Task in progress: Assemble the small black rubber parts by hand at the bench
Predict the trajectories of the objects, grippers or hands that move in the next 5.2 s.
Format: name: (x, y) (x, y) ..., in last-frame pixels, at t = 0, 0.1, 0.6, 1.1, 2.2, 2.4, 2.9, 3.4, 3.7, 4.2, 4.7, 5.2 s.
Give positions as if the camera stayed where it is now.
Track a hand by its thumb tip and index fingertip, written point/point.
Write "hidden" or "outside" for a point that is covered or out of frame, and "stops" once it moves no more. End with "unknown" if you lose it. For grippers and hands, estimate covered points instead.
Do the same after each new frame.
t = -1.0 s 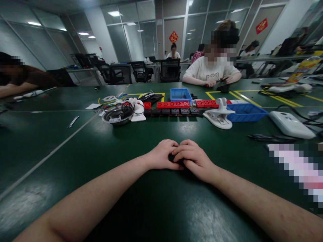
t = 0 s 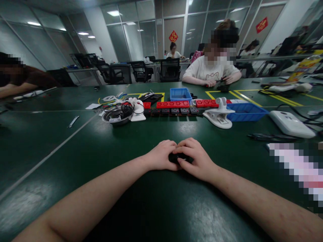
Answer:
black round part with threaded neck: (173, 159) (173, 159) (176, 159) (175, 157) (176, 157) (175, 157) (173, 159) (174, 157) (177, 157) (177, 155) (173, 148) (172, 147)
black round screw cap: (182, 156) (181, 157) (184, 153) (183, 154) (183, 155) (183, 155) (181, 158) (183, 155) (187, 143) (190, 148) (189, 147) (189, 145)
left hand: (179, 167)/(178, 158) (179, 167)/(177, 160) (188, 176)/(182, 151) (184, 167)/(177, 155) (187, 174)/(178, 154) (184, 168)/(177, 156) (178, 169)/(182, 160) (182, 170)/(181, 155) (184, 169)/(180, 156) (181, 164)/(179, 153) (181, 153)/(179, 139) (180, 152)/(180, 143)
right hand: (179, 158)/(173, 155) (182, 160)/(173, 159) (177, 156)/(178, 147) (174, 158)/(177, 152) (174, 158)/(180, 152) (175, 158)/(178, 153) (184, 162)/(175, 164) (174, 159)/(178, 151) (185, 145)/(181, 135) (188, 149)/(191, 148) (191, 145)/(187, 141) (190, 143)/(185, 140)

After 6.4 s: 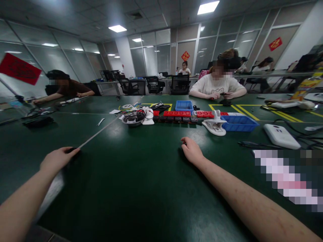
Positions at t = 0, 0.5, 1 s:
black round part with threaded neck: (71, 150) (59, 159) (40, 175)
right hand: (184, 144)/(181, 141) (184, 145)/(181, 141) (186, 138)/(184, 137)

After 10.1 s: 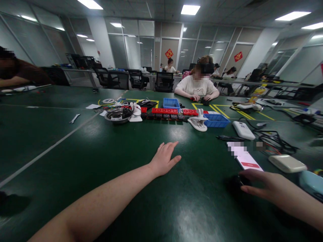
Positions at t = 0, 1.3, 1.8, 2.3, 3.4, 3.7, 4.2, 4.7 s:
black round part with fitted cap: (239, 182) (162, 142) (159, 145) (158, 146) (160, 145) (160, 148) (165, 147) (165, 147)
left hand: (182, 156)/(179, 143) (163, 147)/(159, 142) (162, 153)/(163, 146) (161, 157)/(166, 146) (163, 153)/(164, 146) (162, 155)/(163, 150) (169, 158)/(165, 142) (167, 155)/(164, 147)
right hand: (234, 186)/(231, 175) (160, 142)/(160, 135) (164, 144)/(157, 143) (163, 148)/(159, 153) (165, 145)/(158, 144) (164, 149)/(163, 154) (160, 143)/(166, 141) (161, 147)/(163, 144)

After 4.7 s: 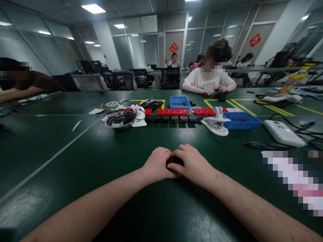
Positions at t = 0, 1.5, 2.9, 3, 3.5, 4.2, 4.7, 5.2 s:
black round part with fitted cap: (175, 163) (169, 165) (170, 167) (171, 170) (174, 164) (173, 169) (175, 168) (175, 167)
left hand: (179, 174)/(174, 162) (174, 174)/(179, 162) (175, 178)/(179, 161) (176, 179)/(180, 160) (177, 175)/(176, 160) (175, 179)/(179, 166) (182, 188)/(178, 161) (179, 183)/(179, 163)
right hand: (169, 165)/(172, 160) (176, 169)/(172, 175) (176, 173)/(170, 179) (174, 170)/(166, 170) (170, 166)/(173, 160) (183, 173)/(171, 178) (174, 159)/(177, 158) (175, 168)/(174, 163)

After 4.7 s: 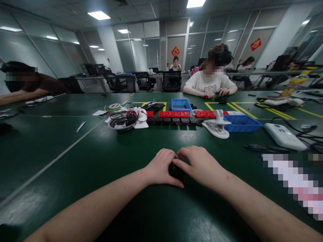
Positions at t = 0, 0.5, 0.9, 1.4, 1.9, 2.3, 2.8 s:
left hand: (183, 189)/(179, 163) (181, 184)/(181, 165) (176, 185)/(183, 168) (182, 188)/(178, 161) (179, 185)/(180, 168) (177, 186)/(179, 175) (181, 193)/(184, 163)
right hand: (175, 160)/(178, 159) (177, 169)/(175, 164) (185, 175)/(169, 174) (174, 161)/(178, 155) (176, 173)/(172, 168) (186, 178)/(170, 181) (175, 163)/(177, 161)

